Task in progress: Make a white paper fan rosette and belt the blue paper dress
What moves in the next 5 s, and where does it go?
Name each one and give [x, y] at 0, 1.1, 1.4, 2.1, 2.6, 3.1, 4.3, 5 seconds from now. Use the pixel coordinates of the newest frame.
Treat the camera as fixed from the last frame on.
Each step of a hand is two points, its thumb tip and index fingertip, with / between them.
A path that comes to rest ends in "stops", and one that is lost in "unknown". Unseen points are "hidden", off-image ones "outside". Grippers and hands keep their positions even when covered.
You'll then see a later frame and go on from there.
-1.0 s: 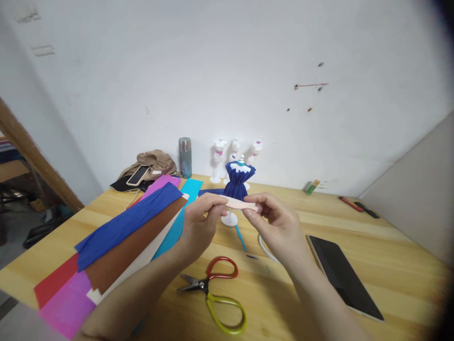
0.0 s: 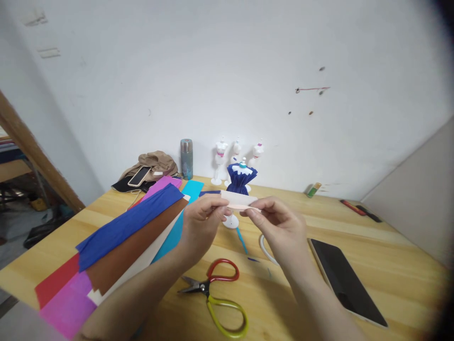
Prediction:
right hand: [246, 208]/[251, 214] [248, 206]/[253, 210] [251, 207]/[255, 213] [252, 208]/[256, 214] [252, 208]/[255, 216] [253, 207]/[246, 200] [250, 207]/[247, 208] [251, 209]/[251, 213]

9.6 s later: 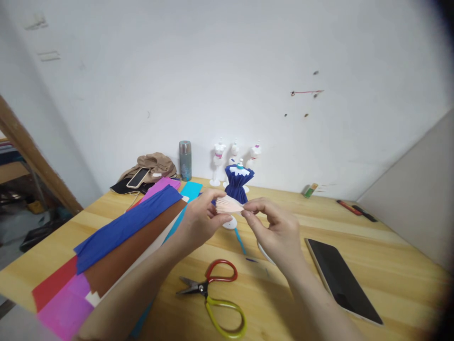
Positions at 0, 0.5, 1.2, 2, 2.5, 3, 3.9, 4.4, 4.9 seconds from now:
small white pleated paper: [229, 205] [232, 206] [233, 207] [232, 209] [238, 218] [240, 220] [228, 220] [238, 231] [228, 219]
left hand: [226, 216]/[227, 199] [224, 210]/[226, 210] [224, 208]/[226, 210] [221, 205]/[230, 201] [227, 212]/[235, 216] [230, 217]/[234, 218] [235, 227]/[233, 196] [239, 236]/[228, 245] [232, 221]/[230, 227]
right hand: [247, 210]/[246, 215] [247, 209]/[245, 214] [245, 210]/[244, 213] [241, 212]/[235, 211] [233, 219]/[230, 211] [235, 217]/[246, 228] [236, 221]/[245, 225] [237, 235]/[244, 236] [225, 289]/[215, 281]

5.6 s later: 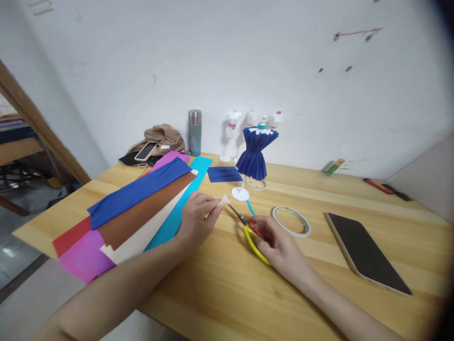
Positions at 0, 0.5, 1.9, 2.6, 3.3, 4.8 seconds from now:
small white pleated paper: [223, 202] [228, 202] [240, 209] [241, 208] [241, 208] [237, 219]
scissors with red and yellow handles: [249, 230] [264, 237] [261, 240] [261, 240] [260, 240] [253, 236]
left hand: [222, 204]/[226, 206] [229, 203]/[231, 208] [240, 214]/[243, 217] [239, 213]/[242, 218] [237, 213]/[241, 214] [243, 220]/[241, 228]
right hand: [252, 236]/[248, 223] [247, 238]/[249, 227] [246, 241]/[250, 231] [247, 240]/[251, 232] [247, 240]/[249, 233] [254, 240]/[250, 219]

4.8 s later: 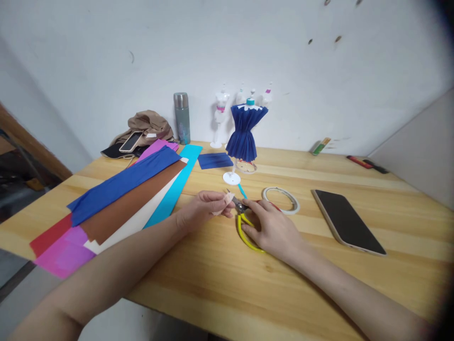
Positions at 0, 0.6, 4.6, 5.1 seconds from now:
small white pleated paper: [226, 201] [242, 214] [230, 198] [231, 198]
scissors with red and yellow handles: [244, 218] [250, 227] stops
left hand: [232, 202]/[232, 210] [245, 216]/[246, 223] [236, 200]/[235, 207] [232, 201]/[233, 204]
right hand: [245, 221]/[241, 202] [238, 229]/[243, 216] unknown

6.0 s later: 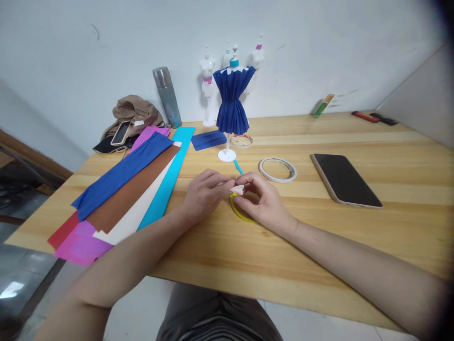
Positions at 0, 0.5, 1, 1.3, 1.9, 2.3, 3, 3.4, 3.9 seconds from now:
small white pleated paper: [237, 189] [238, 191] [238, 195] [238, 195] [224, 176] [215, 169] [215, 168] [219, 173] [219, 174]
scissors with red and yellow handles: [236, 206] [236, 206] [236, 206] [236, 206] [234, 196] [235, 192] [242, 179] [246, 191] [244, 193]
left hand: [228, 189]/[236, 187] [230, 191]/[234, 188] [232, 195]/[237, 192] [233, 194]/[235, 194] [227, 179]/[227, 187] [217, 170]/[220, 176] [216, 170]/[220, 174] [221, 174]/[224, 175] [220, 175]/[224, 177]
right hand: [233, 195]/[237, 189] [233, 196]/[237, 191] [232, 196]/[241, 198] [233, 196]/[241, 197] [236, 198]/[234, 190] [246, 197]/[237, 183] [244, 187]/[238, 166] [235, 196]/[240, 184] [236, 199]/[235, 183]

